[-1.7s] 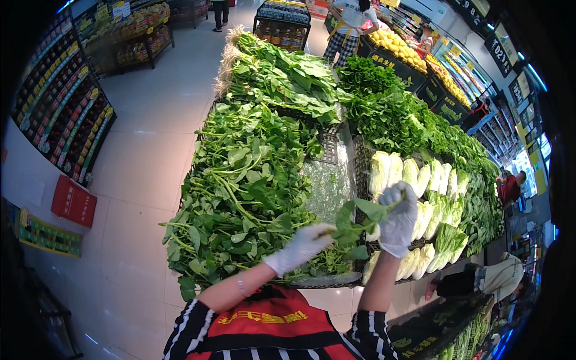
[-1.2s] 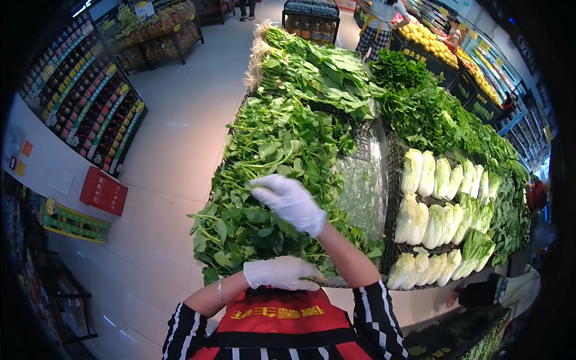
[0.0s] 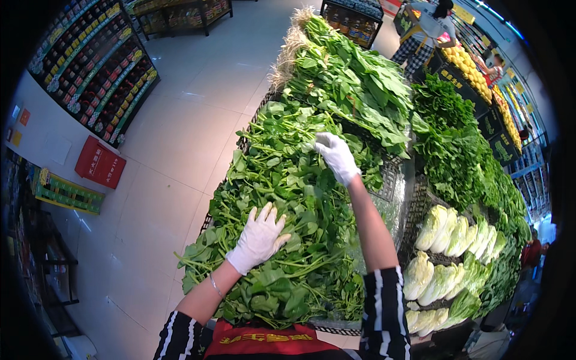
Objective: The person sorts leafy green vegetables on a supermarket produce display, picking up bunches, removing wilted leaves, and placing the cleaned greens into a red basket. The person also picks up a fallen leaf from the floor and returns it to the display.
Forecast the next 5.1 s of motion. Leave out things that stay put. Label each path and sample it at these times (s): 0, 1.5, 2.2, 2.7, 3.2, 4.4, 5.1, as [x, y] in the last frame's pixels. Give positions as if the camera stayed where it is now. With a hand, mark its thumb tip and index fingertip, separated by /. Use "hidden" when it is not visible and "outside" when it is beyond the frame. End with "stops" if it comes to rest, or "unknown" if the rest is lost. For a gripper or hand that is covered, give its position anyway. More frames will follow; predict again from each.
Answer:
small bunch of long-stemmed greens: hidden [346, 143] [358, 216] [337, 269] [348, 320] hidden hidden
left hand: [288, 236]/[282, 216] [305, 191]/[294, 172] [324, 170]/[332, 157] [305, 233]/[313, 228] [333, 280]/[337, 276] [269, 219]/[249, 184] [308, 206]/[298, 187]
right hand: [311, 146]/[314, 134] [350, 156]/[349, 151] [360, 237]/[349, 217] [340, 278]/[342, 255] [357, 304]/[353, 298] [295, 216]/[282, 211] [297, 155]/[297, 132]

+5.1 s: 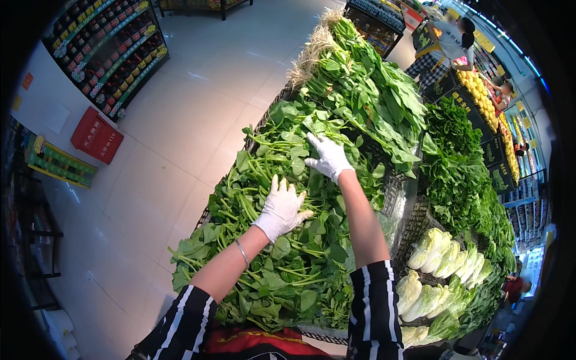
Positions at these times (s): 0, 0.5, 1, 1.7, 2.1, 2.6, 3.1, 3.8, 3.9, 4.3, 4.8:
leafy green stalk: hidden hidden hidden hidden hidden hidden [367, 194] [400, 153] [340, 157] hidden hidden
left hand: [311, 213]/[303, 192] [308, 225]/[299, 204] [310, 189]/[301, 175] [306, 194]/[294, 188] [309, 191]/[296, 185] [306, 192]/[294, 187] [303, 189]/[292, 184] [306, 190]/[304, 171] [304, 201]/[300, 183] [237, 247]/[233, 232] [187, 312]/[186, 304]
right hand: [306, 159]/[310, 135] [306, 199]/[309, 192] [340, 144]/[342, 135] [293, 151]/[299, 150] [305, 143]/[300, 129] [299, 148]/[295, 137] [365, 201]/[378, 190] [398, 172]/[420, 157] [349, 172]/[355, 151] [347, 195]/[347, 176] [294, 311]/[294, 291]

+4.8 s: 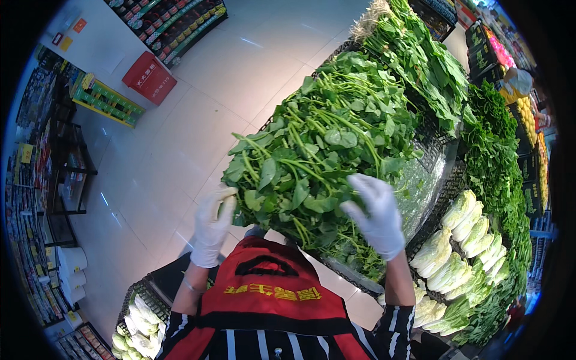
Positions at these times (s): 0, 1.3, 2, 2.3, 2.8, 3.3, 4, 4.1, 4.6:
red plastic basket: hidden hidden hidden hidden hidden hidden [298, 162] [298, 167] [281, 139]
leafy green sprig: hidden [293, 101] [383, 114] hidden hidden hidden hidden hidden hidden
left hand: [234, 200]/[235, 193] [156, 179]/[160, 177] [199, 107]/[204, 107] [211, 89]/[216, 90] [221, 68]/[215, 67] [249, 99]/[246, 104] [294, 92]/[296, 100] [293, 93]/[294, 100] [289, 94]/[289, 99]
right hand: [346, 209]/[352, 178] [307, 90]/[311, 88] [418, 109]/[450, 70] [311, 168]/[327, 155] [220, 113]/[223, 114] [270, 166]/[273, 169] [289, 156]/[295, 167] [291, 161]/[293, 172] [263, 122]/[263, 129]

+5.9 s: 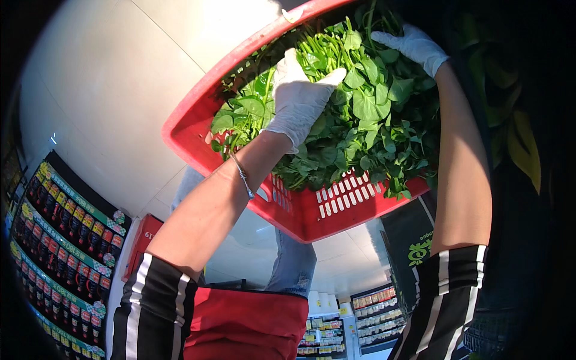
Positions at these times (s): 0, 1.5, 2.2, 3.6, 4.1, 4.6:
large bunch of leafy greens: [364, 94] [352, 163] hidden hidden hidden hidden
left hand: [338, 73]/[291, 50] [331, 230]/[346, 194] unknown
right hand: [368, 38]/[384, 22] [385, 255]/[395, 197] unknown

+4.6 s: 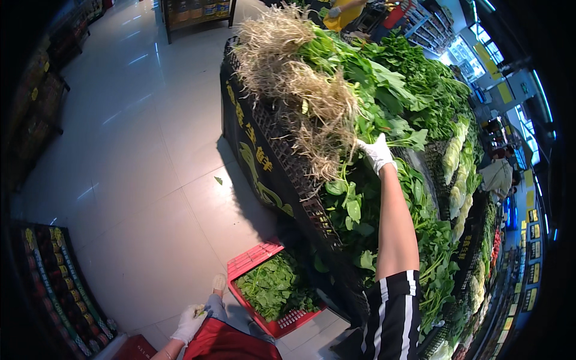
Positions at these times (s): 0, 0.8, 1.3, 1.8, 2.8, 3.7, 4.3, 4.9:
handful of leafy stalks: [378, 155] [489, 160] [417, 224] hidden hidden hidden hidden hidden
left hand: [205, 313]/[202, 307] [205, 299]/[204, 294] [226, 305]/[226, 300] [240, 319]/[239, 314] [256, 309]/[267, 294] [305, 295]/[322, 272] [292, 290]/[299, 277] [317, 279]/[313, 271]
right hand: [354, 139]/[376, 131] [508, 179]/[509, 167] [410, 236]/[413, 215] [311, 350]/[313, 340] [309, 302]/[304, 292] [323, 291]/[331, 295] [325, 293]/[328, 292] [302, 314]/[302, 313]

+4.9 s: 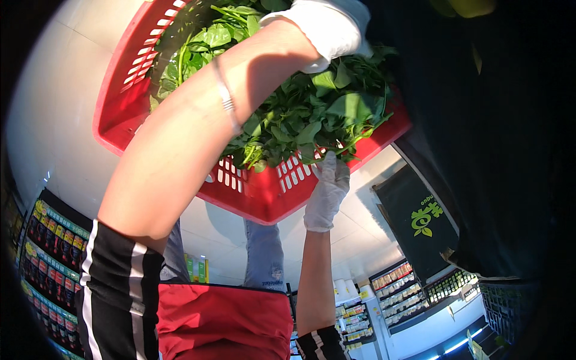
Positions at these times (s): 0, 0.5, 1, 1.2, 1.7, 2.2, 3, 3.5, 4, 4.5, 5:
large bunch of leafy greens: [324, 108] [323, 115] [280, 190] [223, 234] outside hidden hidden hidden hidden hidden hidden
left hand: [363, 54]/[348, 31] [366, 124]/[343, 71] [245, 223]/[228, 145] [194, 272]/[169, 225] outside unknown
right hand: [328, 157]/[328, 152] [338, 135]/[325, 120] [324, 196]/[309, 185] [300, 242]/[285, 230] unknown

